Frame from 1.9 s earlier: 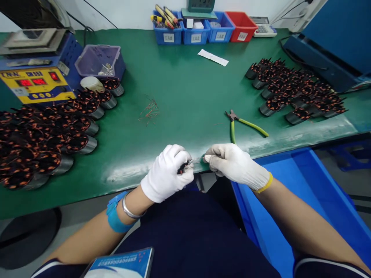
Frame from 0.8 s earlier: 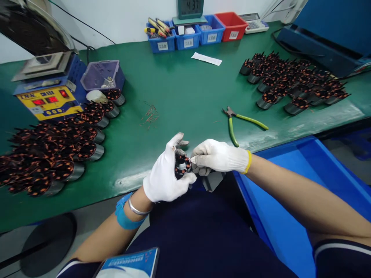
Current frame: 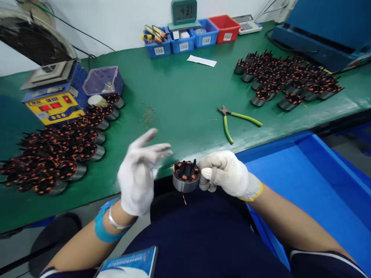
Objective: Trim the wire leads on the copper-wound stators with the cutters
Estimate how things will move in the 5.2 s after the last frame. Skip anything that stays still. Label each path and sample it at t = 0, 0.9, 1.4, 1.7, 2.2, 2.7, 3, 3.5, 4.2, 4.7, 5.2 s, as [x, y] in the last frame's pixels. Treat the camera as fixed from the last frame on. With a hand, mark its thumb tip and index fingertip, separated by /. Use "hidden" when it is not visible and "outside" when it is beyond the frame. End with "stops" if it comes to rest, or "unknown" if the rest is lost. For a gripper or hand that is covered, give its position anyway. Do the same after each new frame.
green-handled cutters: [232, 120] [232, 120] [232, 120] [232, 120] [231, 122] [207, 131] [186, 161] [183, 161] [182, 161] [183, 162] [197, 144]
copper-wound stator: [186, 175] [184, 175] [176, 169] [156, 153] [155, 146] [156, 144] [156, 144] [155, 145] [155, 145] [155, 146] [149, 153]
right hand: [197, 175]/[204, 184] [196, 170]/[200, 180] [200, 160]/[197, 161] [226, 137]/[236, 114] [235, 133]/[236, 120] [202, 144]/[198, 127] [181, 172]/[181, 167] [178, 172]/[180, 168] [179, 173]/[180, 170] [181, 173]/[181, 171] unknown

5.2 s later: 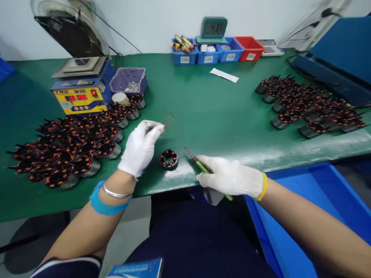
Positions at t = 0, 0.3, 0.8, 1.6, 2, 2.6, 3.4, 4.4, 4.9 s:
green-handled cutters: [220, 158] [229, 149] [229, 149] [304, 125] [281, 129] [250, 131] stops
copper-wound stator: [169, 160] [169, 160] [253, 138] [275, 136] [288, 135] stops
copper-wound stator: [110, 151] [110, 151] [110, 151] [110, 151] [110, 151] [146, 161] [189, 173] [189, 168] [188, 169]
left hand: [161, 126]/[162, 128] [162, 123]/[161, 126] [174, 128]/[169, 127] [259, 178]/[264, 150] [253, 136]/[235, 114] [157, 139]/[139, 126] [197, 180]/[182, 150] [192, 179]/[180, 140] [192, 178]/[169, 133]

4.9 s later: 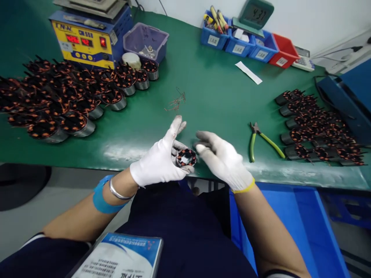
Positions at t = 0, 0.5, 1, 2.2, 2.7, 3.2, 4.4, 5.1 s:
copper-wound stator: [186, 159] [185, 159] [187, 159] [193, 166] [193, 164] [193, 162] [192, 167] [212, 184]
left hand: [190, 168]/[180, 115] [188, 170]/[181, 115] [193, 172]/[193, 127] [197, 166]/[197, 165] [198, 165]/[198, 166] [195, 165]/[200, 160] [199, 176]/[207, 147] [206, 212]/[214, 202]
right hand: [200, 146]/[196, 136] [199, 148]/[196, 146] [198, 173]/[205, 139] [207, 166]/[207, 171] [217, 163]/[215, 151] [200, 165]/[205, 171] [198, 168]/[204, 174] [227, 190]/[222, 198]

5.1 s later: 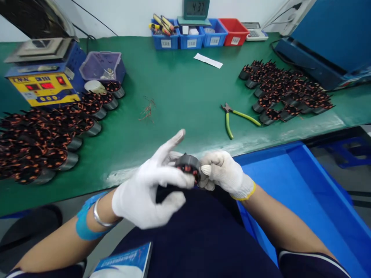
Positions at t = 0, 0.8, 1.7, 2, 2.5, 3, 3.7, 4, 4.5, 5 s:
green-handled cutters: [234, 117] [234, 117] [234, 117] [232, 118] [221, 117] [191, 157] [190, 149] [208, 122] stops
copper-wound stator: [188, 170] [186, 182] [161, 152] [163, 144] [160, 143] [161, 142] [158, 137] [156, 147] [248, 115] [251, 114]
copper-wound stator: [89, 127] [89, 127] [89, 127] [89, 127] [89, 127] [89, 127] [89, 127] [89, 127] [89, 127] [79, 128]
right hand: [198, 170]/[201, 179] [197, 186]/[204, 196] [224, 134]/[229, 120] [227, 136]/[239, 112] [216, 127]/[216, 109] [184, 164]/[176, 151] [185, 156]/[179, 147] [162, 153]/[161, 126] [237, 118]/[245, 110] unknown

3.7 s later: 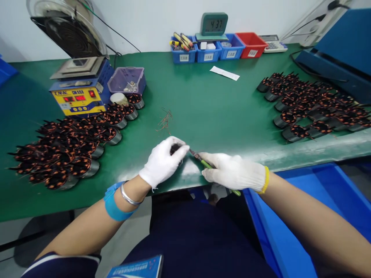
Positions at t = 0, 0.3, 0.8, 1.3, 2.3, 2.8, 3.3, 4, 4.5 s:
green-handled cutters: [209, 166] [232, 137] stops
copper-wound stator: [176, 150] [173, 160] [271, 131] [281, 130] [302, 128] stops
copper-wound stator: [111, 136] [111, 136] [111, 136] [103, 137] [179, 176] [179, 173] [178, 170] [177, 170] [179, 173]
left hand: [186, 145]/[184, 146] [152, 121]/[152, 118] [163, 126]/[158, 121] [122, 140]/[110, 137] [192, 179]/[164, 139] [186, 182]/[163, 137] [191, 173]/[166, 140] [186, 178]/[158, 136] [187, 182]/[172, 138]
right hand: [203, 172]/[195, 161] [179, 167]/[180, 139] [259, 134]/[268, 124] unknown

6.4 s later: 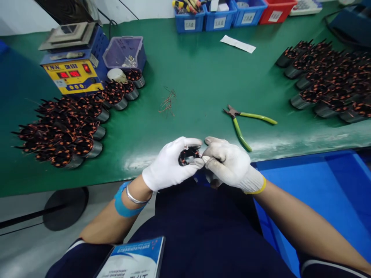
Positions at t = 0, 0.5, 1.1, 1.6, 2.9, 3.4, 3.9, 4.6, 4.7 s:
copper-wound stator: [189, 157] [193, 161] [194, 159] [193, 161] [211, 175] [208, 178] [196, 168] [176, 137] [176, 137]
left hand: [202, 162]/[200, 146] [197, 161]/[201, 157] [198, 160]/[202, 157] [202, 171]/[198, 134] [211, 195]/[216, 174] [210, 188]/[220, 168] [205, 177]/[201, 152] [186, 139]/[186, 142] [186, 138]/[186, 142]
right hand: [206, 159]/[205, 165] [214, 153]/[216, 164] [198, 160]/[205, 163] [201, 156]/[209, 163] [223, 186]/[227, 197] [221, 185]/[226, 196] [228, 167]/[220, 166] [249, 133]/[256, 128] [249, 131]/[257, 127]

